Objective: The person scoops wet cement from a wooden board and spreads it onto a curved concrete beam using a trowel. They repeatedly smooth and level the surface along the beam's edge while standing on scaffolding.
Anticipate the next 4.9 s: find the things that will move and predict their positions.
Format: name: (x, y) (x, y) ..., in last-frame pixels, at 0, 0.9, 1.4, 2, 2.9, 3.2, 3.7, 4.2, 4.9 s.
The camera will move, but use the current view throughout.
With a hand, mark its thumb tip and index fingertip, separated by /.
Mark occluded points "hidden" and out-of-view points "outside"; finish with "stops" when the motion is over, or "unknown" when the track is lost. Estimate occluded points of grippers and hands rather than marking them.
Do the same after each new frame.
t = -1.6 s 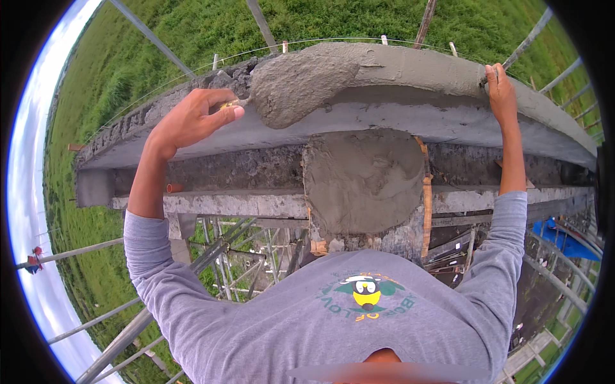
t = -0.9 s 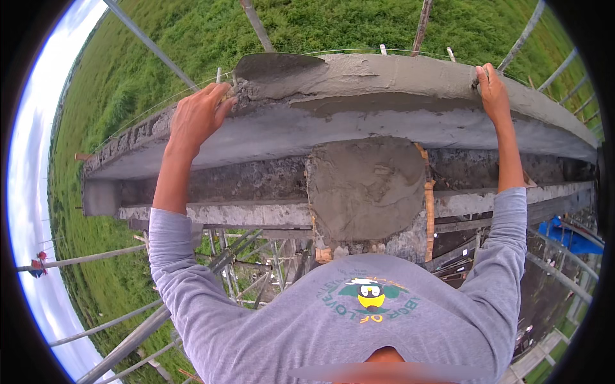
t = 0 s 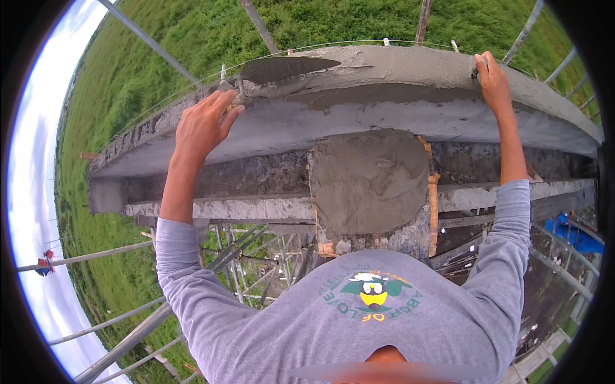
pointed steel trowel with yellow handle: (271, 72) (429, 174) (363, 164) (350, 170) (329, 167) (226, 95) (224, 72) (216, 80) (247, 105)
left hand: (240, 109)/(233, 94) (425, 184)/(427, 194) (350, 192)/(343, 185) (333, 187)/(325, 178) (300, 180)/(287, 178) (193, 119)/(179, 131) (195, 98)/(187, 86) (191, 109)/(179, 100) (240, 161)/(234, 158)

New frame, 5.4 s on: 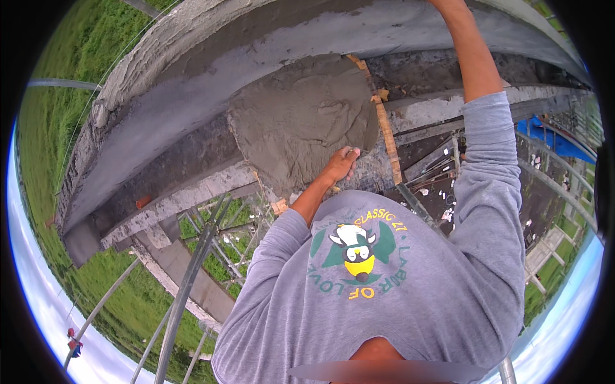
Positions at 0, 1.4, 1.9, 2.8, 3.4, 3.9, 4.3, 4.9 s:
pointed steel trowel with yellow handle: (357, 134) (318, 187) (291, 157) (282, 86) (84, 112) (86, 118) (81, 121) (78, 123)
left hand: (359, 150)/(358, 158) (297, 190)/(290, 181) (269, 172)/(262, 164) (265, 106)/(254, 99) (71, 166)/(64, 162) (81, 159)/(73, 157) (83, 162)/(74, 158) (89, 162)/(79, 160)

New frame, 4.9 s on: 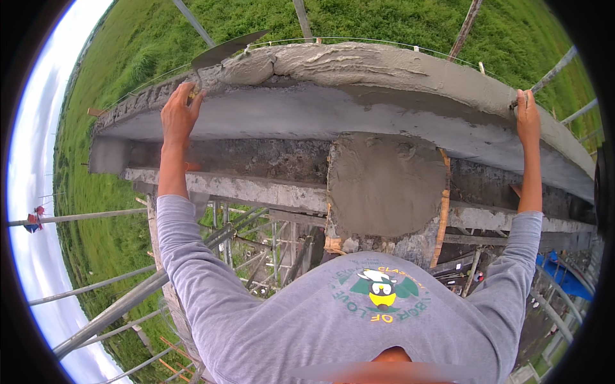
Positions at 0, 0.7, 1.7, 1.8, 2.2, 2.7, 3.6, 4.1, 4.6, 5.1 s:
pointed steel trowel with yellow handle: (219, 54) (411, 229) (377, 167) (359, 164) (352, 143) (389, 150) (330, 171) (383, 162) (364, 182) (375, 182)
left hand: (205, 93)/(195, 84) (401, 233)/(390, 237) (357, 182)/(350, 179) (343, 174)/(337, 165) (336, 163)/(332, 156) (374, 166)/(369, 158) (340, 198)/(332, 194) (378, 178)/(374, 170) (348, 187)/(338, 182) (351, 193)/(337, 199)

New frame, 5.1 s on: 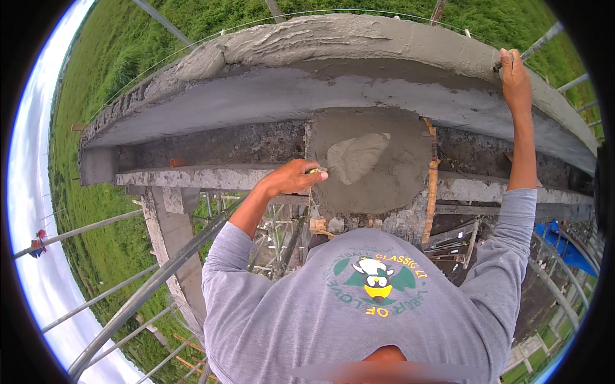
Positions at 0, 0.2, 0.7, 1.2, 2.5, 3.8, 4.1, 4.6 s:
pointed steel trowel with yellow handle: (351, 159) (262, 117) (186, 54) (159, 55) (206, 64) (399, 61) (358, 75) (226, 90)
left hand: (325, 173)/(313, 180) (229, 144)/(221, 154) (161, 93)/(155, 79) (152, 92)/(147, 99) (190, 107)/(187, 121) (358, 83)/(337, 80) (352, 120)/(340, 112) (246, 116)/(242, 114)
right hand: (502, 49)/(505, 53) (505, 51)/(507, 57) (508, 53)/(510, 55) (505, 52)/(507, 58) (501, 50)/(502, 55) (491, 45)/(492, 48) (495, 47)/(498, 53) (506, 50)/(509, 56)

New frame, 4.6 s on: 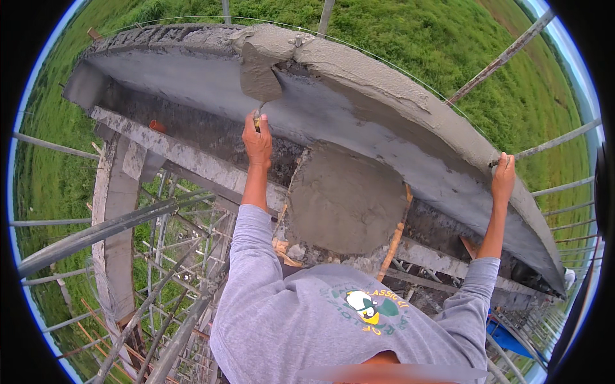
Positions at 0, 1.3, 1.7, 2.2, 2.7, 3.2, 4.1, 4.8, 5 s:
pointed steel trowel with yellow handle: (259, 80) (360, 224) (322, 248) (351, 170) (342, 160) (292, 19) (261, 19) (249, 32) (254, 35)
left hand: (265, 114)/(259, 111) (347, 233)/(339, 236) (306, 246)/(302, 237) (335, 168)/(330, 158) (314, 164)/(307, 152) (229, 19)/(237, 3) (204, 44)/(211, 25) (208, 73)/(206, 57) (214, 75)/(212, 58)

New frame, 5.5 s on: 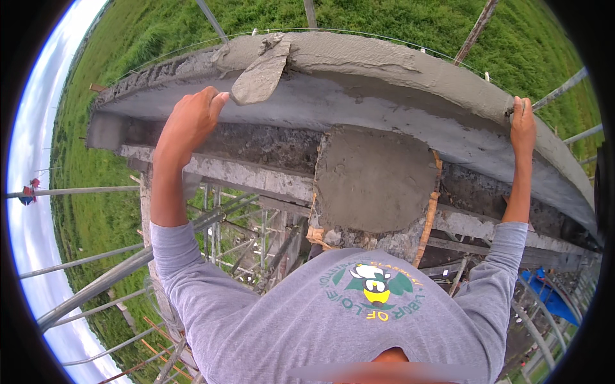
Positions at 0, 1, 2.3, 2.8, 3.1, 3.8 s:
pointed steel trowel with yellow handle: (258, 77) (237, 91) (222, 47) (241, 44) (243, 48) (248, 86)
left hand: (226, 95)/(214, 105) (217, 116)/(203, 131) (194, 62)/(185, 65) (206, 47)/(193, 46) (211, 45)/(197, 48) (213, 118)/(204, 121)

